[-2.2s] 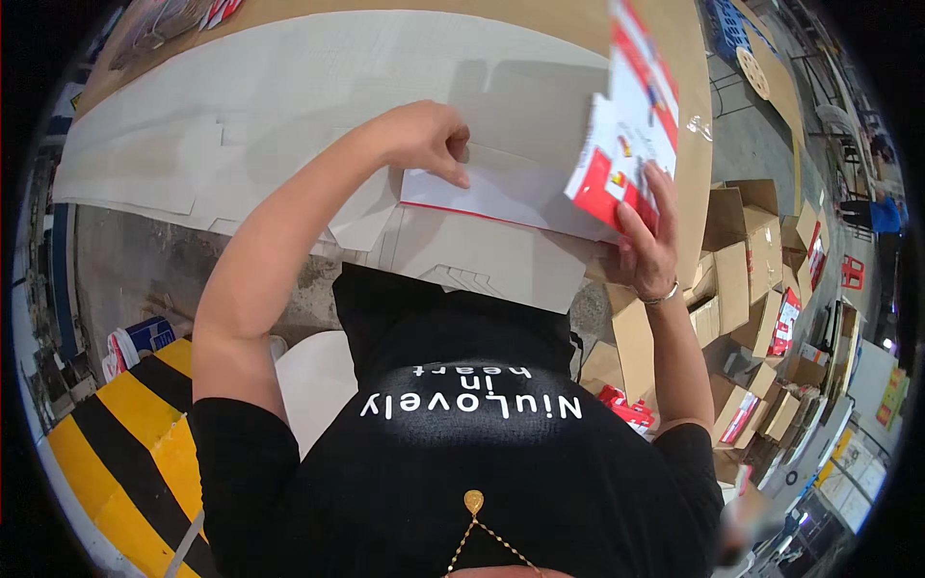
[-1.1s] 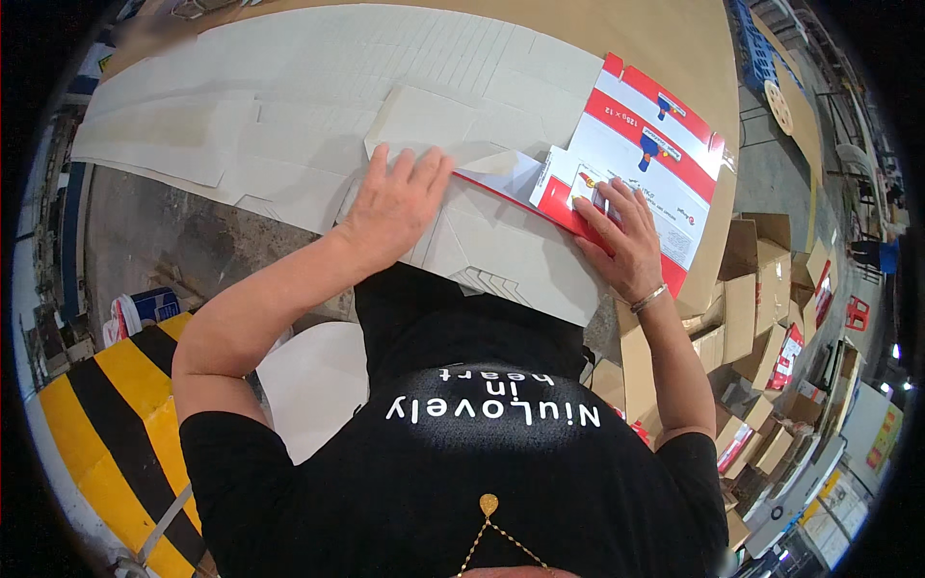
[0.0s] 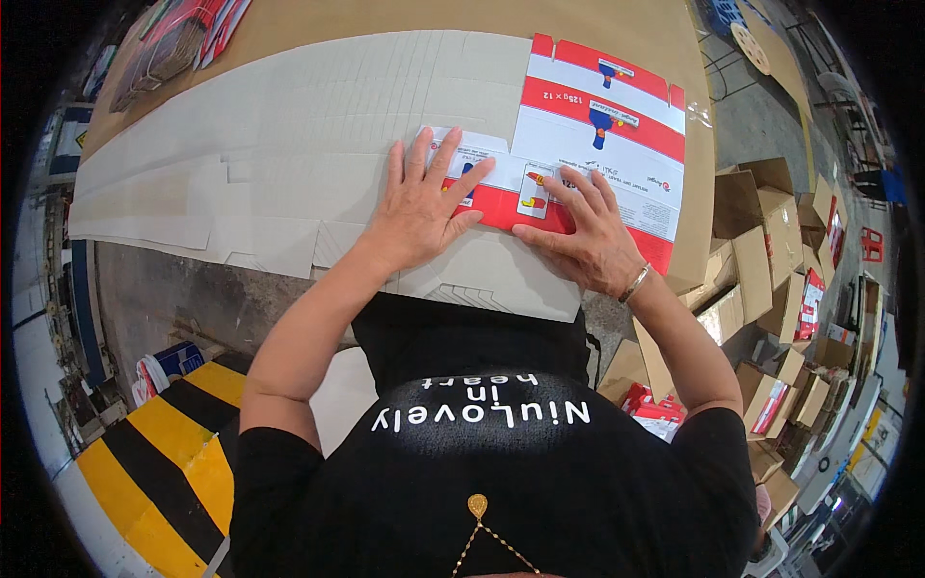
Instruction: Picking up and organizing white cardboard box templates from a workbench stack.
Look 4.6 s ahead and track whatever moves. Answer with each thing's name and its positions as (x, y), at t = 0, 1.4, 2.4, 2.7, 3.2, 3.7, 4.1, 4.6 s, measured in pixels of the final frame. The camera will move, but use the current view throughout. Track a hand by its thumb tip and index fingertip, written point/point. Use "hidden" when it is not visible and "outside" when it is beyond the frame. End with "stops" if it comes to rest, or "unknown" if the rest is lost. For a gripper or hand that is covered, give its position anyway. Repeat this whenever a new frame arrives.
red and white cardboard box template: (578, 159) outside (254, 17) (236, 23) stops
red and white cardboard box template: hidden hidden (385, 171) (450, 204) (582, 200) (615, 208) (633, 234) (634, 248)
left hand: (475, 212)/(491, 166) (366, 223)/(346, 175) (357, 221)/(342, 175) (335, 216)/(326, 174) (519, 305)/(552, 205) (592, 242)/(587, 218) (569, 260)/(604, 244) (599, 294)/(650, 268)
right hand: (552, 247)/(515, 229) outside (501, 82)/(466, 71) (614, 294)/(565, 263) (708, 285)/(716, 266) (692, 282)/(731, 260) (644, 291)/(635, 270) (639, 303)/(622, 312)

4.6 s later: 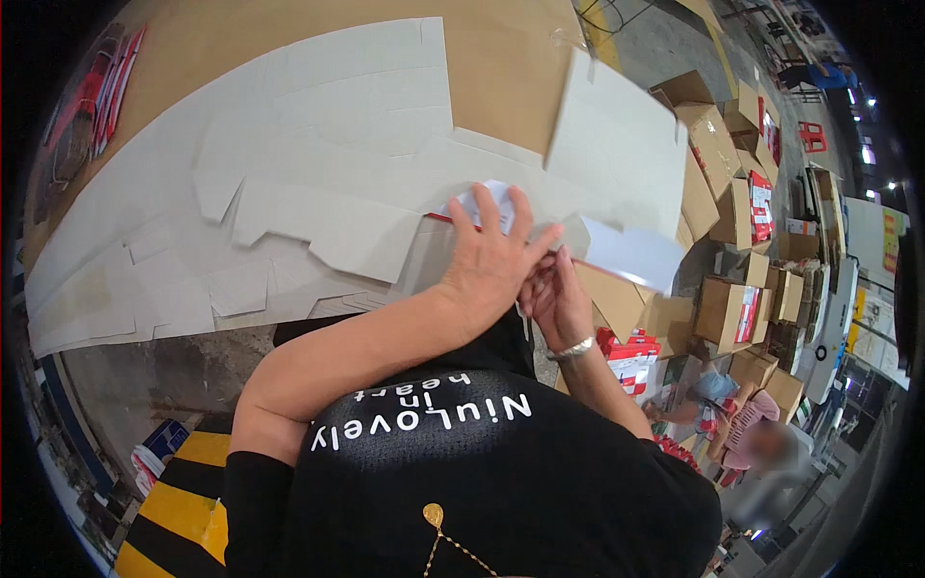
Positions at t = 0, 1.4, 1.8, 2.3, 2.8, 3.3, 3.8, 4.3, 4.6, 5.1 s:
red and white cardboard box template: (535, 202) (439, 131) (423, 135) (419, 134) (434, 126) (449, 132) (449, 129) (411, 109) outside (197, 72)
left hand: (510, 260)/(555, 218) (334, 206)/(330, 182) (324, 252)/(320, 194) (253, 242)/(250, 206) (294, 192)/(271, 142) (363, 211)/(364, 162) (372, 209)/(368, 157) (349, 111)/(312, 74) (231, 228)/(207, 202) (247, 255)/(233, 229)
right hand: (555, 257)/(541, 271) (470, 218)/(433, 193) (471, 202)/(432, 175) (456, 216)/(431, 175) (460, 208)/(417, 189) (450, 222)/(406, 210) (440, 221)/(407, 206) (476, 186)/(432, 167) (550, 39)/(548, 16) (277, 1)/outside

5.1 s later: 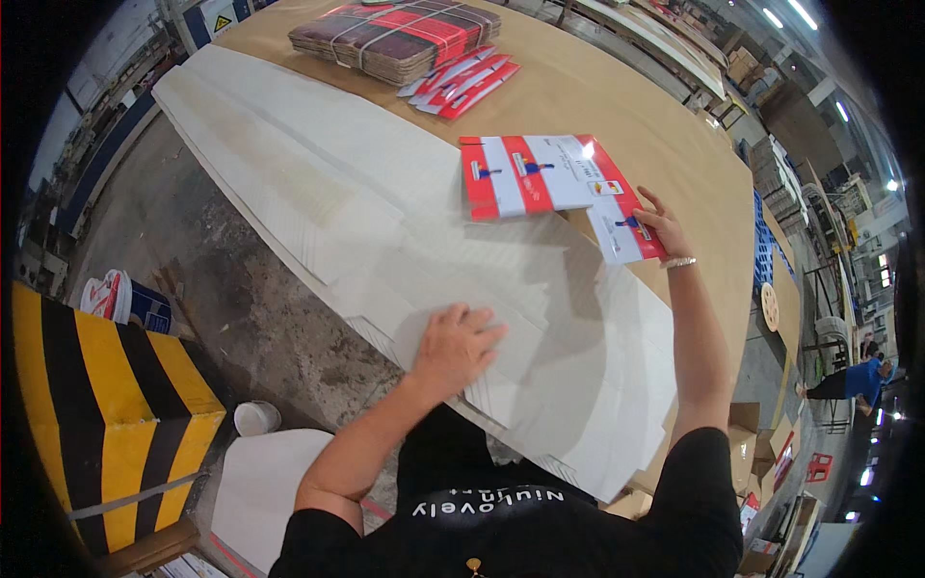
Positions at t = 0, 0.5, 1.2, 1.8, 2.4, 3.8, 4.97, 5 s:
red and white cardboard box template: (561, 185) (492, 93) (509, 111) stops
red and white cardboard box template: (556, 361) (556, 361) (545, 381) (583, 380) (618, 428) (629, 459) (638, 390) (643, 401)
left hand: (488, 355)/(499, 330) (491, 367)/(506, 336) (474, 351)/(486, 328) (585, 427)/(604, 369) (623, 463)/(642, 446) (629, 492)/(667, 478) (561, 403)/(566, 396) (565, 405)/(569, 397)
right hand: (636, 209)/(635, 192) (488, 102)/(505, 95) (629, 476)/(605, 449) (666, 465)/(668, 449) (666, 510)/(687, 498) (653, 496)/(646, 487) (648, 456)/(661, 440) (656, 459)/(667, 445)

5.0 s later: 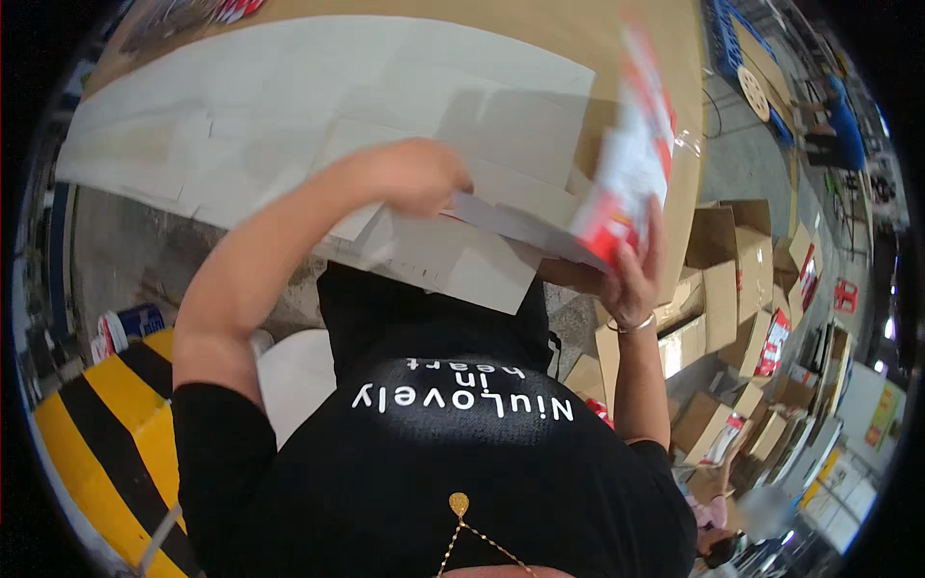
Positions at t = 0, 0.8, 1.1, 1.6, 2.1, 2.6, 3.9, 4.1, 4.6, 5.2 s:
red and white cardboard box template: (585, 188) (551, 171) (560, 164) (582, 170) (583, 169) (580, 165) outside outside outside outside
left hand: (437, 206)/(450, 197) (354, 186)/(371, 149) (386, 126)/(361, 104) (467, 199)/(503, 159) (484, 197)/(500, 149) (509, 129)/(501, 84) (358, 200)/(353, 173) (355, 217)/(347, 184) (358, 217)/(350, 186) (317, 189)/(315, 159)
right hand: (589, 253)/(593, 228) (557, 247)/(551, 205) (557, 250)/(548, 211) (551, 258)/(522, 222) (544, 249)/(518, 214) (551, 245)/(522, 211) outside outside (262, 1)/outside (588, 280)/(529, 242)

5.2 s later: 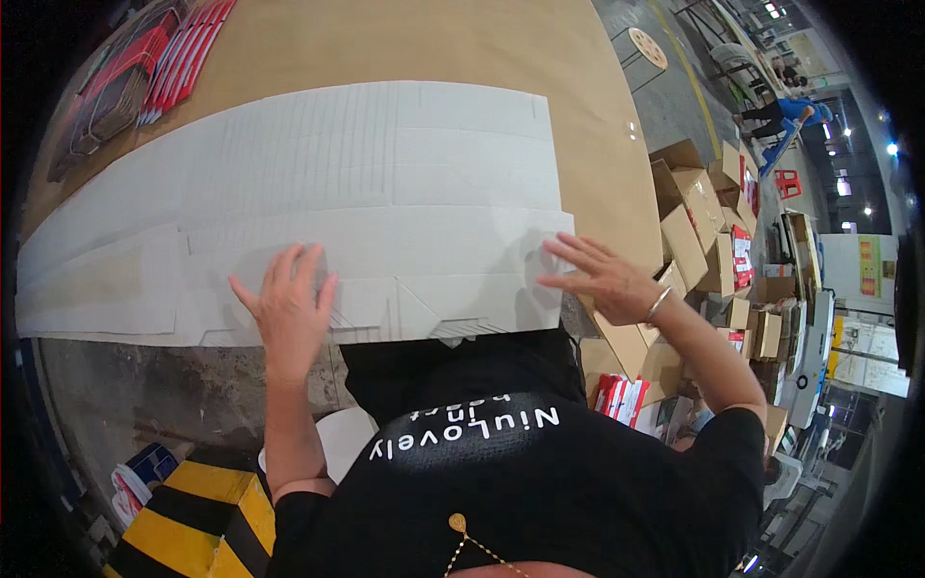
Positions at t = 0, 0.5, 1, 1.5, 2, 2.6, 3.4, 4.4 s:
red and white cardboard box template: (426, 246) (443, 220) (539, 243) (548, 245) (559, 246) (564, 246) (526, 200) (535, 191)
left hand: (325, 282)/(312, 253) (417, 319)/(373, 229) (551, 302)/(587, 257) (590, 293)/(602, 278) (559, 258)/(581, 234) (583, 294)/(615, 266) (468, 303)/(490, 242) (469, 240)/(448, 213)
right hand: (594, 281)/(541, 268) (614, 252)/(605, 231) (653, 307)/(658, 294) (605, 292)/(612, 271) (610, 295)/(606, 278) (615, 295)/(602, 304) (559, 276)/(549, 238) (571, 271)/(557, 247)

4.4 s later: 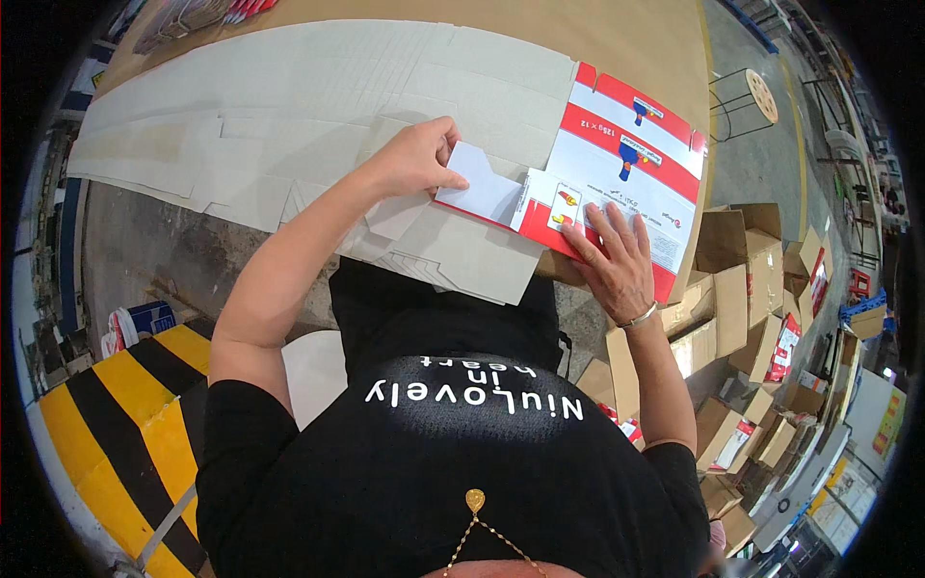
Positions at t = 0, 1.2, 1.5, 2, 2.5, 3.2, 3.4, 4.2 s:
red and white cardboard box template: (585, 181) (597, 181) (599, 183) (598, 186) (597, 187) (601, 187) (588, 178) (662, 101)
left hand: (467, 188)/(455, 157) (469, 187)/(506, 151) (490, 210)/(516, 171) (499, 221)/(513, 167) (496, 216)/(514, 164) (519, 192)/(534, 143) (528, 142)/(532, 101) (343, 195)/(339, 161)
right hand: (576, 263)/(561, 227) (582, 262)/(549, 235) (569, 268)/(542, 240) (562, 260)/(546, 227) (563, 263)/(545, 233) (571, 263)/(547, 233) (581, 259)/(552, 232) (710, 163)/(713, 177)

